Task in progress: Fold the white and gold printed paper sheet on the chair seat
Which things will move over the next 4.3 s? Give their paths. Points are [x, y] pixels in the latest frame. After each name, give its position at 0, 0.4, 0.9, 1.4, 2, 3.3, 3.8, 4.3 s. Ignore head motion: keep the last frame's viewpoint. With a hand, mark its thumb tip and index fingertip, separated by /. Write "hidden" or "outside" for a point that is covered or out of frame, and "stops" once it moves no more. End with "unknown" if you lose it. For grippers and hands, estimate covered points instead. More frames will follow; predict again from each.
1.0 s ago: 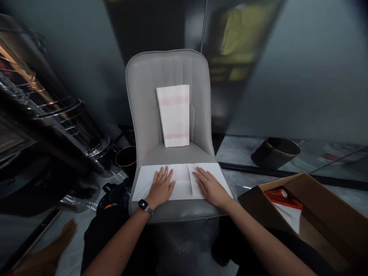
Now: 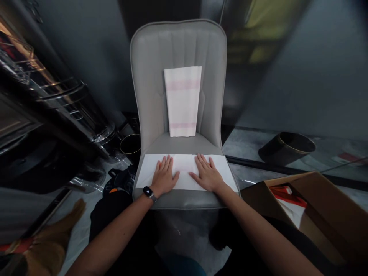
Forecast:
white paper sheet with orange print: [185, 172] [183, 172] [185, 172] [182, 159] [183, 163] [185, 168] stops
left hand: [179, 172]/[173, 158] [169, 193]/[171, 180] [167, 188]/[168, 189] [177, 134]/[176, 127] [185, 168]/[181, 155] [174, 150]/[175, 152] [188, 167]/[184, 154] [189, 168]/[184, 154]
right hand: [190, 173]/[195, 157] [200, 187]/[198, 174] [205, 189]/[204, 191] [202, 141]/[202, 146] [227, 203]/[219, 183] [199, 159]/[198, 153] [198, 161]/[198, 152] [206, 168]/[210, 156]

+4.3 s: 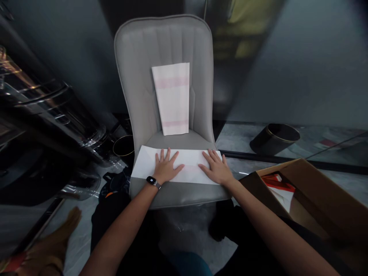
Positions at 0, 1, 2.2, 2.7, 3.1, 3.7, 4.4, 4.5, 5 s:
white paper sheet with orange print: [181, 166] [177, 165] [172, 162] stops
left hand: [184, 166]/[177, 152] [189, 174]/[189, 159] [188, 165]/[192, 157] [189, 163]/[190, 157] [188, 163]/[192, 154] [184, 162]/[191, 154] [189, 160]/[193, 154] [189, 159]/[193, 153] [189, 158]/[195, 151]
right hand: [200, 165]/[204, 153] [219, 160]/[222, 158] [193, 163]/[193, 153] [200, 157]/[201, 147] [204, 157]/[207, 147] [204, 158]/[207, 148] [203, 157]/[205, 149] [201, 157]/[203, 148] [200, 156]/[203, 145]

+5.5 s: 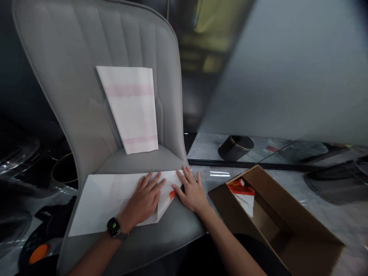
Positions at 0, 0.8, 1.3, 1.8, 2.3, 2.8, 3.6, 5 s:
left hand: [158, 191]/[166, 181] [158, 191]/[166, 180] [161, 194]/[167, 183] [164, 198]/[166, 184] [164, 197]/[167, 182] [163, 197]/[168, 183] [163, 196]/[166, 182] [162, 202]/[165, 186]
right hand: [173, 185]/[177, 171] [182, 177]/[188, 164] [179, 183]/[182, 171] [167, 223]/[167, 195] [166, 240]/[157, 216] outside [176, 205]/[172, 190] [165, 207]/[177, 181]

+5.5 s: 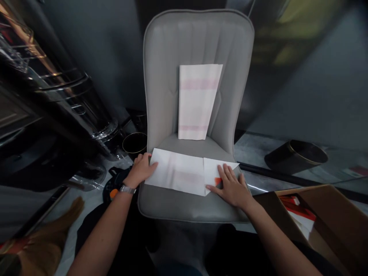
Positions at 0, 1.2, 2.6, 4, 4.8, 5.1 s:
white paper sheet with orange print: [187, 172] [185, 172] [187, 181] [200, 176] [205, 188] [205, 189]
left hand: [157, 163]/[152, 156] [156, 157]/[160, 158] [149, 165]/[158, 155] [163, 170]/[167, 162] [174, 175]/[174, 163] [174, 174]/[173, 162]
right hand: [207, 185]/[219, 166] [170, 181]/[171, 167] [163, 199]/[162, 182] [185, 167]/[187, 171] [182, 178]/[185, 173] [180, 183]/[189, 177]

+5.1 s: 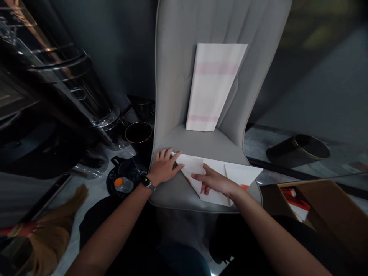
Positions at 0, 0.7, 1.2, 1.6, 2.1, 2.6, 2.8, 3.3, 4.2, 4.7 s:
white paper sheet with orange print: [215, 180] [214, 170] [214, 168] [214, 168] [213, 168] [212, 167] [212, 166] [211, 163] stops
left hand: [183, 165]/[181, 153] [180, 154]/[176, 148] [177, 149]/[177, 147] [184, 172]/[180, 153] [184, 170]/[179, 154] [183, 169]/[175, 154] [182, 169]/[175, 154] [182, 168]/[176, 153] [188, 173]/[190, 159] [188, 173]/[190, 159]
right hand: [190, 174]/[197, 167] [188, 179]/[189, 161] [190, 171]/[192, 155] [190, 171]/[193, 154] [189, 178]/[188, 162] [192, 174]/[192, 160] [192, 174]/[190, 161] [189, 171]/[190, 155] [189, 185]/[192, 166] [192, 165]/[193, 151]

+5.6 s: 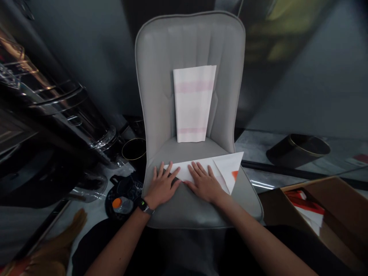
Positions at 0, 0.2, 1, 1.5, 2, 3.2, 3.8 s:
white paper sheet with orange print: [205, 176] [205, 177] [204, 179] [205, 175] [207, 176] [208, 176] [210, 182]
left hand: [179, 181]/[179, 168] [178, 177]/[179, 165] [182, 178]/[182, 165] [184, 179]/[182, 163] [184, 178]/[182, 163] [207, 196]/[205, 196] [203, 188]/[204, 189]
right hand: [185, 181]/[188, 166] [186, 182]/[189, 167] [179, 213]/[184, 185] [188, 234]/[197, 200] [248, 190]/[235, 179] [236, 194]/[229, 185] [238, 192]/[233, 177]

